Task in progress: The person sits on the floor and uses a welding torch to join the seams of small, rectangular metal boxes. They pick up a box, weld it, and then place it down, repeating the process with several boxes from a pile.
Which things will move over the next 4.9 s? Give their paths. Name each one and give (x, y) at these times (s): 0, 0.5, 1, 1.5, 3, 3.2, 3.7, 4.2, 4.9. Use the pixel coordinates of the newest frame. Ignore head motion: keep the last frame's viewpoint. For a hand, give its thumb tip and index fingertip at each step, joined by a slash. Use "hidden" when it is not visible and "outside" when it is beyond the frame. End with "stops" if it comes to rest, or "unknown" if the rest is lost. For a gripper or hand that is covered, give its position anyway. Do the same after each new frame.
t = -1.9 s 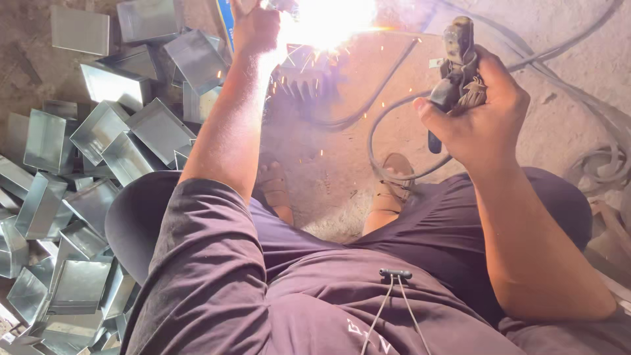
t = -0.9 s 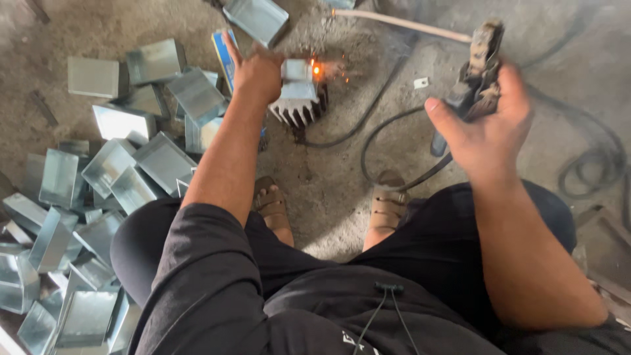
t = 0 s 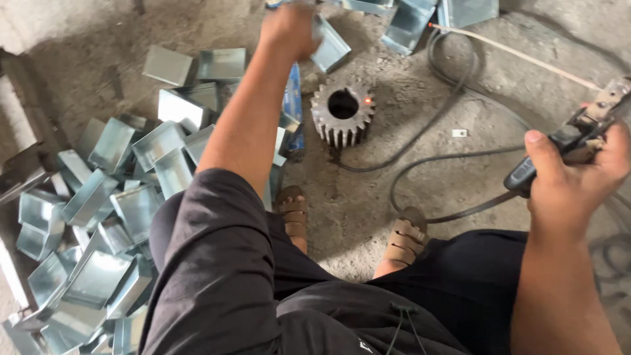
welding electrode holder with rod: (577, 133) (552, 128) (546, 136) (552, 145) (492, 144) (493, 142) (495, 141) (530, 141) (511, 139)
rectangular sheet-metal box: (262, 90) (262, 90) (322, 86) (339, 114) (351, 93) (354, 92) (355, 90) (358, 76) (352, 90)
left hand: (313, 34)/(305, 21) (274, 140)/(265, 119) (321, 97)/(320, 92) (353, 100)/(356, 69) (329, 93)/(340, 75) (333, 92)/(343, 72) (335, 94)/(336, 79) (345, 86)/(347, 52) (329, 99)/(341, 68)
right hand: (531, 134)/(572, 118) (508, 142)/(543, 126) (504, 146)/(541, 128) (510, 152)/(547, 136) (459, 160)/(493, 137) (458, 157)/(491, 134) (461, 158)/(491, 134) (491, 149)/(529, 139) (474, 150)/(508, 130)

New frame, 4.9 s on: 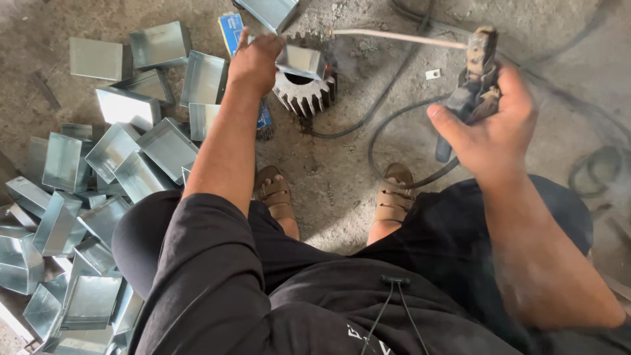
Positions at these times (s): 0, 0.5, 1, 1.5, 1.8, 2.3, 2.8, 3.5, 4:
welding electrode holder with rod: (472, 86) (449, 89) (442, 89) (446, 87) (450, 88) (466, 82) (473, 82) (463, 94) (452, 98)
rectangular sheet-metal box: (298, 61) (299, 67) (300, 69) (303, 66) (302, 69) (288, 69) (283, 71) (299, 67) (298, 66)
left hand: (279, 76)/(283, 38) (278, 69)/(285, 51) (280, 71)/(287, 50) (277, 71)/(278, 65) (282, 67)/(283, 51) (273, 90)/(286, 87) (270, 92)/(273, 98) (283, 72)/(284, 45) (280, 71)/(282, 50)
right hand: (436, 107)/(468, 76) (417, 113)/(451, 87) (411, 112)/(444, 82) (417, 110)/(444, 81) (420, 112)/(450, 82) (429, 103)/(465, 65) (433, 102)/(467, 88) (429, 118)/(461, 91) (420, 122)/(451, 90)

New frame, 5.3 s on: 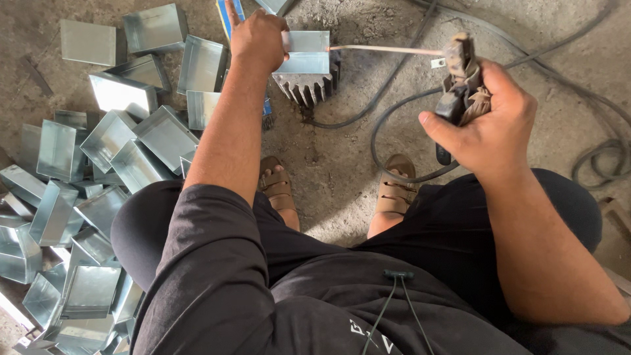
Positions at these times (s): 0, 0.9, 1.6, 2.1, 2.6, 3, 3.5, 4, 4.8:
welding electrode holder with rod: (456, 87) (434, 115) (415, 125) (429, 115) (474, 98) (425, 126) (448, 107) (446, 103) (448, 100)
left hand: (284, 58)/(286, 38) (286, 56)/(286, 31) (287, 52)/(287, 32) (283, 51)/(284, 32) (286, 50)/(287, 32) (285, 36)/(283, 32) (286, 49)/(287, 29) (286, 50)/(286, 28) (285, 35)/(282, 21)
right hand: (423, 109)/(454, 79) (414, 129)/(442, 97) (405, 136)/(425, 105) (409, 130)/(432, 103) (452, 97)/(466, 88) (402, 142)/(423, 112) (418, 128)/(449, 94) (416, 123)/(448, 86) (420, 122)/(447, 92)

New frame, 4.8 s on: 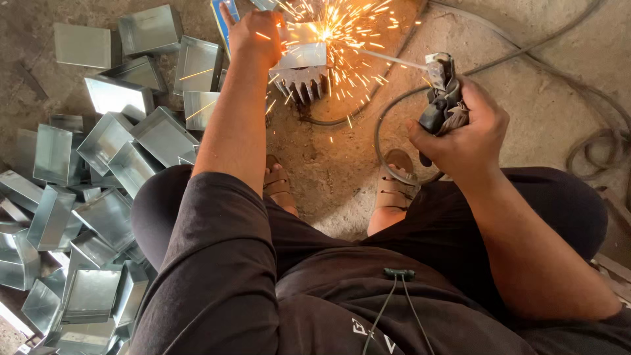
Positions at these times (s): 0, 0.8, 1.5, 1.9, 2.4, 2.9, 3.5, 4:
welding electrode holder with rod: (440, 99) (453, 91) (443, 93) (481, 82) (494, 76) (459, 79) (431, 85) (436, 82)
rectangular sheet-metal box: (298, 45) (299, 44) (300, 46) (295, 40) (295, 60) (294, 57) (295, 55) (300, 51)
left hand: (278, 39)/(275, 25) (279, 49)/(281, 38) (283, 49)/(276, 39) (278, 33)/(274, 11) (280, 61)/(286, 54) (268, 55)/(281, 36) (270, 49)/(285, 44) (273, 35)/(271, 32)
right hand: (413, 120)/(438, 90) (420, 109)/(448, 88) (416, 115)/(441, 84) (444, 99)/(476, 92) (457, 91)/(485, 81) (428, 93)/(459, 86) (401, 105)/(432, 74) (410, 104)/(435, 75)

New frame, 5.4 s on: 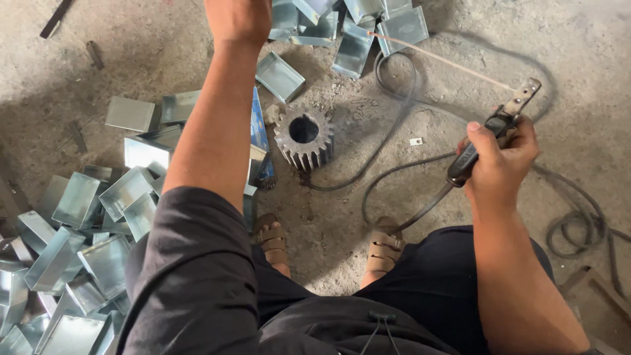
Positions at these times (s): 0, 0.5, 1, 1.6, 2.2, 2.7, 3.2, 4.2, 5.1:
welding electrode holder with rod: (495, 128) (490, 122) (465, 118) (469, 122) (464, 136) (420, 155) (416, 157) (427, 151) (447, 146)
rectangular sheet-metal box: hidden hidden hidden (291, 114) (293, 128) (295, 122) stops
right hand: (475, 123)/(494, 110) (472, 122)/(489, 108) (451, 122)/(467, 105) (451, 123)/(467, 107) (438, 146)/(457, 134) (396, 169)/(419, 144) (393, 171)/(414, 150) (402, 166)/(423, 150) (421, 157)/(442, 140)

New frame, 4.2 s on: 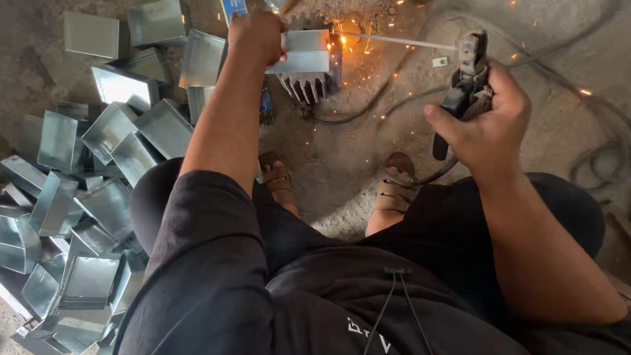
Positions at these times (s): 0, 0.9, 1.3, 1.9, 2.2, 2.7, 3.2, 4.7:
welding electrode holder with rod: (463, 87) (490, 79) (453, 80) (437, 79) (439, 79) (461, 70) (468, 70) (450, 83)
left hand: (284, 60)/(281, 34) (291, 52)/(288, 24) (278, 56)/(282, 33) (274, 46)/(284, 30) (275, 45)/(284, 34) (276, 45)/(282, 32) (278, 64)/(244, 66) (282, 54)/(285, 30)
right hand: (430, 106)/(458, 85) (454, 95)/(484, 71) (421, 96)/(450, 73) (407, 97)/(439, 66) (409, 96)/(437, 69) (425, 85)/(456, 72) (433, 83)/(466, 63) (418, 101)/(447, 78)

